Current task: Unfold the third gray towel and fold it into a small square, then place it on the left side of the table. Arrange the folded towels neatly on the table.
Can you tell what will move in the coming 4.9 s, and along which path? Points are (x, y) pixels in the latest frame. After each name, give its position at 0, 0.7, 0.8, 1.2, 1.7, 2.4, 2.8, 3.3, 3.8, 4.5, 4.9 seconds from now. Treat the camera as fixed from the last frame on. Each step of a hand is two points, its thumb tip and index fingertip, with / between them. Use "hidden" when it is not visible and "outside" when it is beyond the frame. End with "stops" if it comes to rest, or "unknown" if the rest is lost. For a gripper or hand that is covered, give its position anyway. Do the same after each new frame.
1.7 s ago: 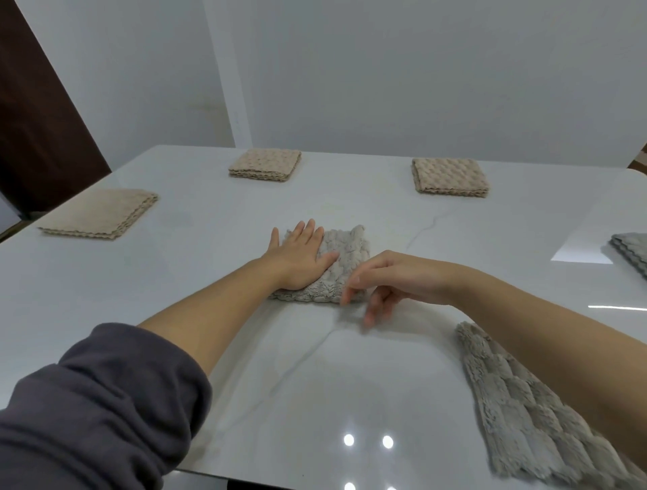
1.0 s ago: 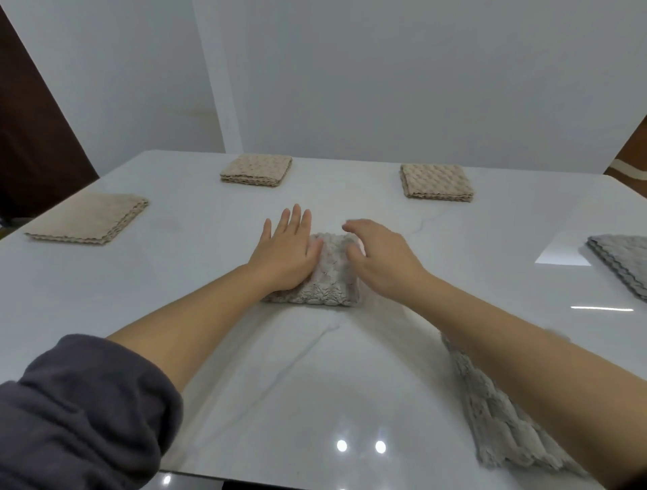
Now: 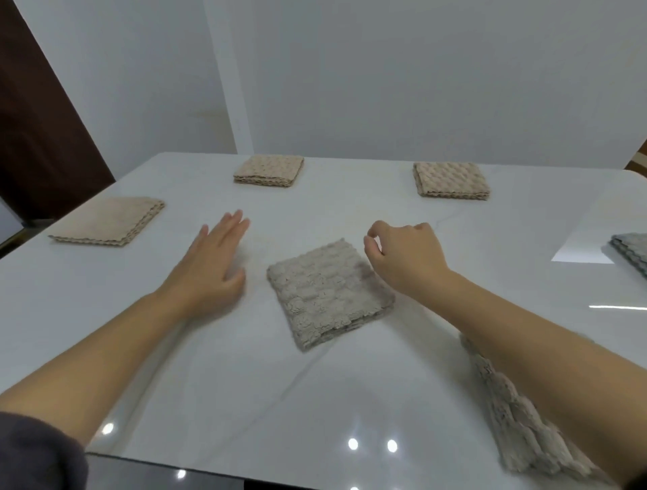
light gray folded towel: (330, 292) (321, 293) (320, 296) (271, 320) (146, 356) (135, 356) stops
left hand: (248, 265)/(247, 218) (290, 271)/(263, 250) (276, 270)/(270, 271) (244, 296)/(236, 308) (103, 319)/(103, 322) (244, 312)/(236, 267) (307, 318)/(300, 280) (306, 327)/(300, 296) (283, 311)/(278, 278) (103, 349)/(121, 303) (121, 350)/(138, 306)
right hand: (371, 231)/(373, 231) (333, 273)/(338, 244) (333, 276)/(337, 245) (279, 310)/(296, 274) (149, 368)/(189, 309) (273, 309)/(293, 263) (319, 310)/(336, 275) (324, 320)/(341, 292) (326, 315)/(342, 291) (158, 344)/(191, 299) (157, 348)/(193, 309)

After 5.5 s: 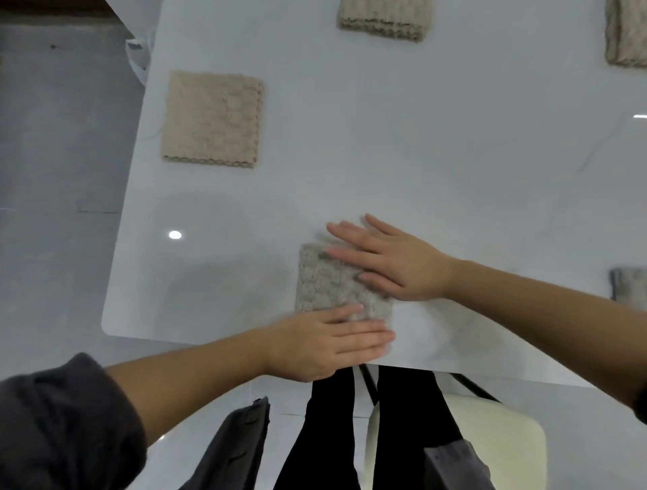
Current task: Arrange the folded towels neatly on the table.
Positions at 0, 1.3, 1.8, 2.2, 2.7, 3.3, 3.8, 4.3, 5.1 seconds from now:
left hand: (343, 348)/(383, 335) (338, 305)/(333, 257) (434, 280)/(417, 232) (507, 272)/(486, 230) (567, 266)/(546, 224) outside/(637, 286) outside/(641, 273) outside outside
right hand: (358, 268)/(330, 242) (352, 305)/(358, 259) (472, 267)/(471, 225) (544, 256)/(537, 216) (611, 260)/(602, 220) outside outside outside outside/(635, 293)

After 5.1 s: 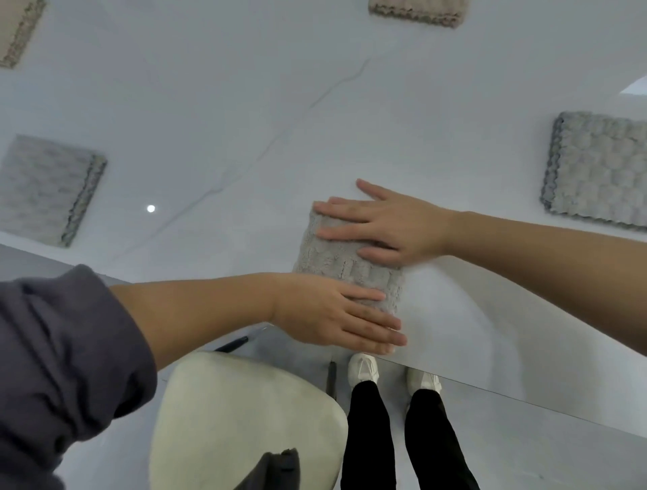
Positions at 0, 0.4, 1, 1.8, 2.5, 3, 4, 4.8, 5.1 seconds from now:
gray folded towel: (600, 170) (600, 170) (600, 170) (600, 170) (600, 170) (607, 183) (640, 178) (639, 179) (631, 181)
left hand: (355, 323)/(392, 335) (356, 319)/(395, 319) (336, 269)/(339, 222) (595, 296)/(535, 251) outside/(605, 213) outside/(594, 184) outside/(617, 174) (645, 127)/(609, 101) (643, 132)/(610, 107)
right hand: (357, 246)/(318, 227) (355, 250)/(320, 232) (352, 277)/(361, 233) (627, 273)/(594, 217) outside/(633, 142) (641, 160)/(588, 141) outside/(620, 139) outside outside

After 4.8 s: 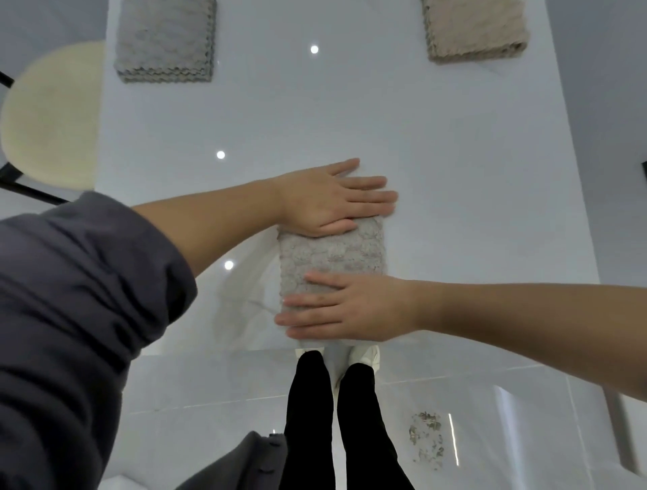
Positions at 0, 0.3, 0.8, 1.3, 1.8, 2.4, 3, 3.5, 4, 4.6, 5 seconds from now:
left hand: (360, 222)/(391, 202) (360, 230)/(389, 210) (304, 247)/(304, 197) (328, 273)/(321, 227) (360, 253)/(344, 200) (574, 248)/(533, 203) (595, 100)/(547, 75) (538, 36)/(489, 37) (498, 31)/(455, 42) (499, 36)/(456, 43) outside
right hand: (327, 316)/(291, 317) (328, 305)/(291, 303) (359, 268)/(355, 222) (341, 270)/(345, 225) (406, 248)/(414, 200) (617, 229)/(599, 185) (636, 63)/(600, 34) outside (485, 10)/outside (496, 23)/(455, 17) (549, 24)/(538, 45)

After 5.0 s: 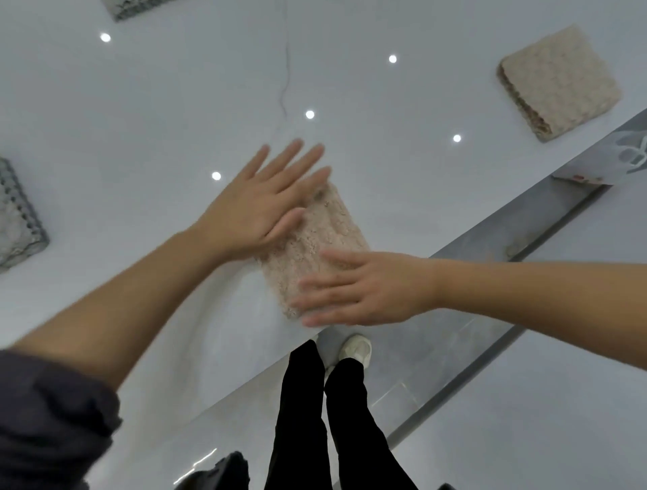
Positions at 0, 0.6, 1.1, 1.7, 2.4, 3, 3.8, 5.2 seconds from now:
left hand: (306, 206)/(325, 166) (316, 216)/(342, 186) (306, 261)/(287, 216) (316, 250)/(294, 200) (548, 162)/(508, 123) (544, 99)/(521, 61) (554, 93)/(525, 60) (566, 98)/(535, 67)
right hand: (335, 304)/(300, 304) (315, 279)/(282, 294) (318, 251)/(311, 206) (345, 238)/(343, 193) (584, 142)/(586, 98) (579, 74)/(567, 37) (574, 82)/(557, 48) (573, 93)/(551, 61)

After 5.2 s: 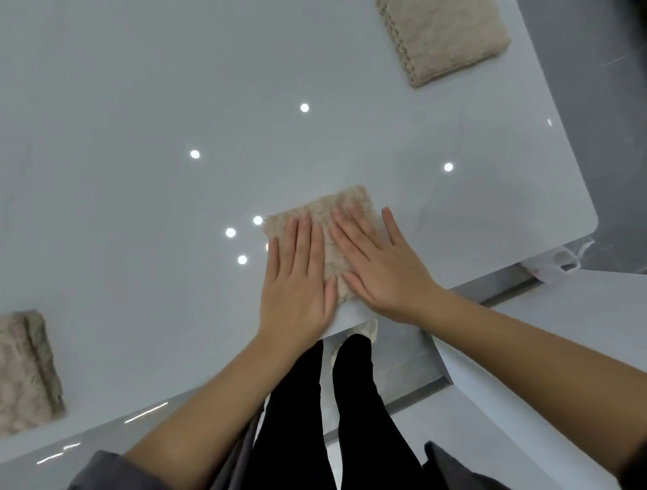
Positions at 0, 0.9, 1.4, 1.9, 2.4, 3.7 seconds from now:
left hand: (331, 271)/(310, 224) (493, 220)/(469, 165) (533, 135)/(482, 106) (519, 70)/(466, 66) (466, 42)/(422, 62) outside
right hand: (343, 266)/(336, 219) (514, 192)/(493, 151) (530, 90)/(499, 59) outside (443, 1)/(398, 3) (482, 6)/(490, 45)

